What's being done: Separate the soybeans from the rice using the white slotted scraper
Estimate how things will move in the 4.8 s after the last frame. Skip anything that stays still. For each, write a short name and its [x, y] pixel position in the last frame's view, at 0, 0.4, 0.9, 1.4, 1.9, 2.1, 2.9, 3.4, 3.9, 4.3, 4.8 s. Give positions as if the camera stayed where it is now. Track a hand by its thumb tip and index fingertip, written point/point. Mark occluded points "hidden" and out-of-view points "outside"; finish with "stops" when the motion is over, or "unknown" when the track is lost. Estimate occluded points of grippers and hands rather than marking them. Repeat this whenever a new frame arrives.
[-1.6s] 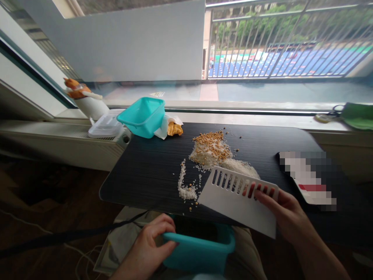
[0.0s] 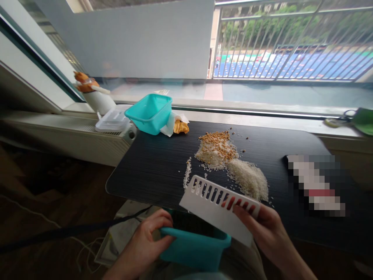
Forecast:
white slotted scraper: [220, 208] [253, 196] [233, 166] [229, 171] [233, 177] [227, 175] [230, 180] [223, 176] [232, 183] [231, 178] [222, 180]
teal plastic tub with dark contents: [194, 240] [197, 241] [198, 241] [199, 241] [198, 241] [198, 241] [197, 251] [197, 250] [197, 249] [199, 250] [200, 252]
left hand: [170, 234]/[173, 238] [172, 234]/[176, 240] [171, 236]/[176, 240] [173, 235]/[177, 240] [173, 235]/[176, 239] [173, 235]/[175, 239] [162, 255]/[167, 259] [162, 253]/[168, 257] [163, 252]/[169, 257] [164, 253]/[171, 258] [164, 257]/[173, 258]
right hand: [234, 205]/[228, 203] [264, 196]/[259, 193] [245, 161]/[241, 161] [241, 164]/[238, 164] [245, 167]/[241, 166] [240, 166]/[237, 166] [243, 171]/[239, 171] [234, 166]/[231, 166] [243, 172]/[239, 172] [244, 171]/[239, 171] [232, 171]/[229, 171]

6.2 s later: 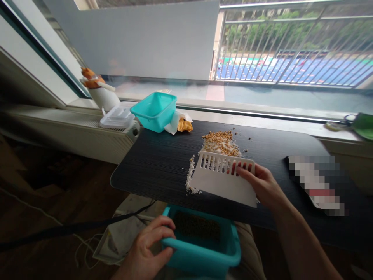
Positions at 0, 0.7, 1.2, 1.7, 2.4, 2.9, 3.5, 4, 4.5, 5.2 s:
white slotted scraper: [225, 178] [225, 181] [221, 197] [224, 192] [238, 164] [217, 159] [217, 164] [191, 184] [198, 178] [266, 185]
teal plastic tub with dark contents: [200, 242] [200, 242] [199, 242] [200, 242] [204, 241] [202, 238] [197, 236] [180, 234] [186, 236] [211, 242]
left hand: [166, 244]/[174, 247] [167, 245]/[174, 248] [166, 244]/[174, 246] [168, 243]/[174, 246] [172, 241]/[178, 244] [168, 241]/[176, 242] [165, 237]/[172, 239] [154, 236]/[158, 236] [160, 235]/[162, 238] [179, 239]/[185, 243]
right hand: [237, 167]/[234, 167] [237, 172]/[233, 172] [235, 188]/[228, 188] [232, 200]/[230, 188] [250, 168]/[247, 162] [227, 159]/[223, 159] [228, 163]/[223, 164] [205, 187]/[197, 188] [210, 187]/[204, 177] [278, 190]/[272, 181]

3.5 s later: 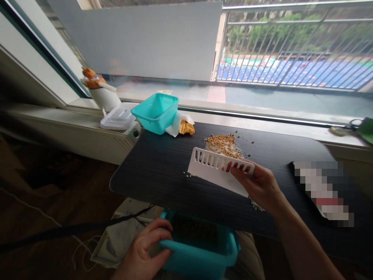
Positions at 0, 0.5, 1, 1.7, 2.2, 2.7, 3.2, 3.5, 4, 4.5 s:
white slotted scraper: [220, 170] [193, 191] [200, 185] [271, 193] [243, 206] [223, 183] [264, 185] [271, 181] [267, 183] [264, 185]
teal plastic tub with dark contents: [198, 245] [181, 242] [187, 244] [213, 252] [212, 251] [209, 252] [211, 251] [214, 250] stops
left hand: [165, 245]/[172, 247] [154, 244]/[158, 245] [160, 243]/[162, 247] [179, 248]/[186, 252] [178, 249]/[184, 252] [177, 249]/[182, 253] [178, 248]/[184, 251] [181, 247]/[187, 251] stops
right hand: [231, 169]/[226, 169] [208, 195]/[199, 195] [213, 194]/[206, 183] [285, 199]/[278, 189] [259, 216]/[248, 211] [234, 195]/[228, 184] [274, 191]/[270, 184] [283, 188]/[278, 181] [276, 187]/[271, 178] [277, 191]/[273, 182]

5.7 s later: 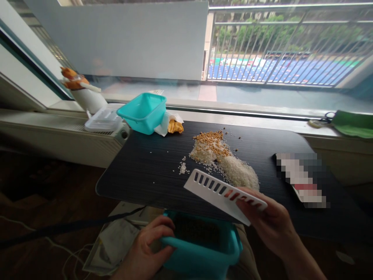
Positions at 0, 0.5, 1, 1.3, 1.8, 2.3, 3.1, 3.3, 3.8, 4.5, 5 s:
white slotted scraper: [224, 195] [236, 163] [238, 173] [236, 172] [255, 182] [253, 187] [222, 160] [221, 158] [225, 159] [230, 164] [222, 178]
teal plastic tub with dark contents: [200, 243] [197, 242] [199, 241] [199, 242] [201, 243] [202, 244] [201, 242] [200, 242] [200, 241] [200, 241] [183, 235]
left hand: [170, 244]/[175, 246] [166, 242]/[171, 245] [168, 242]/[173, 244] [169, 241]/[173, 244] [171, 242]/[176, 245] [171, 243]/[176, 246] [170, 243]/[175, 245] [168, 243]/[174, 244] [169, 240]/[175, 241] [170, 240]/[175, 242] [158, 233]/[161, 235]
right hand: [238, 202]/[231, 195] [245, 171]/[243, 162] [248, 176]/[245, 169] [247, 177]/[243, 170] [266, 189]/[264, 183] [264, 191]/[262, 184] [234, 167]/[229, 161] [231, 162]/[227, 157] [235, 161]/[232, 157] [240, 165]/[235, 162] [236, 176]/[230, 173]

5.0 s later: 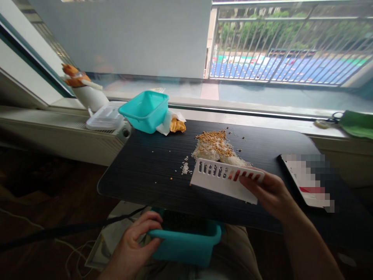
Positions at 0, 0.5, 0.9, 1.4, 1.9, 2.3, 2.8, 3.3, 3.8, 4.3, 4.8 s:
white slotted scraper: [226, 179] [184, 176] [190, 189] [225, 184] [260, 180] [259, 179] [255, 177] [254, 182] [255, 211] [246, 194] [264, 154]
teal plastic tub with dark contents: [185, 236] [166, 231] [169, 233] [192, 242] [212, 245] [214, 245] [215, 246] [214, 246] [205, 244] [200, 242] [208, 241]
left hand: [160, 234]/[163, 236] [142, 234]/[144, 235] [144, 235]/[148, 235] [164, 241]/[167, 244] [181, 243]/[186, 247] [183, 241]/[189, 244] [184, 242]/[190, 244] [183, 242]/[189, 244] [177, 239]/[181, 243] [173, 239]/[176, 242] [178, 241]/[183, 244]
right hand: [240, 178]/[234, 174] [196, 178]/[190, 178] [200, 196]/[191, 189] [236, 189]/[232, 181] [273, 184]/[267, 177] [271, 183]/[266, 174] [268, 182]/[262, 173] [267, 187]/[261, 179] [274, 207]/[263, 200] [264, 198]/[256, 191] [274, 149]/[269, 147]

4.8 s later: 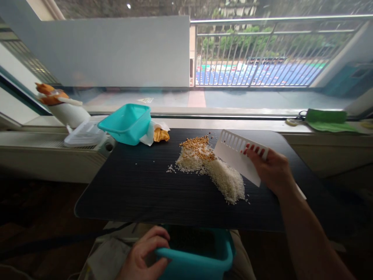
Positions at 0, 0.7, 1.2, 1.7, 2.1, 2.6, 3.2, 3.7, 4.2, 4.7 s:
white slotted scraper: [240, 156] [235, 160] [229, 164] [263, 164] [267, 180] [191, 182] [230, 182] [226, 183] [216, 214] [276, 173]
teal plastic tub with dark contents: [195, 252] [195, 254] [195, 254] [197, 255] [203, 256] [187, 253] [182, 254] [193, 254] [192, 255] [200, 255]
left hand: [164, 257]/[169, 259] [163, 257]/[168, 260] [165, 257]/[169, 260] [166, 256]/[171, 258] [171, 257]/[176, 259] [157, 256]/[161, 256] [153, 255]/[156, 258] [163, 257]/[166, 259] [163, 256]/[166, 260] [168, 257]/[173, 259]
right hand: [246, 151]/[244, 149] [241, 159]/[237, 160] [236, 163]/[231, 163] [271, 161]/[268, 159] [279, 175]/[277, 175] [203, 185]/[196, 184] [239, 187]/[233, 183] [235, 185]/[230, 180] [231, 213]/[223, 210] [291, 167]/[286, 166]

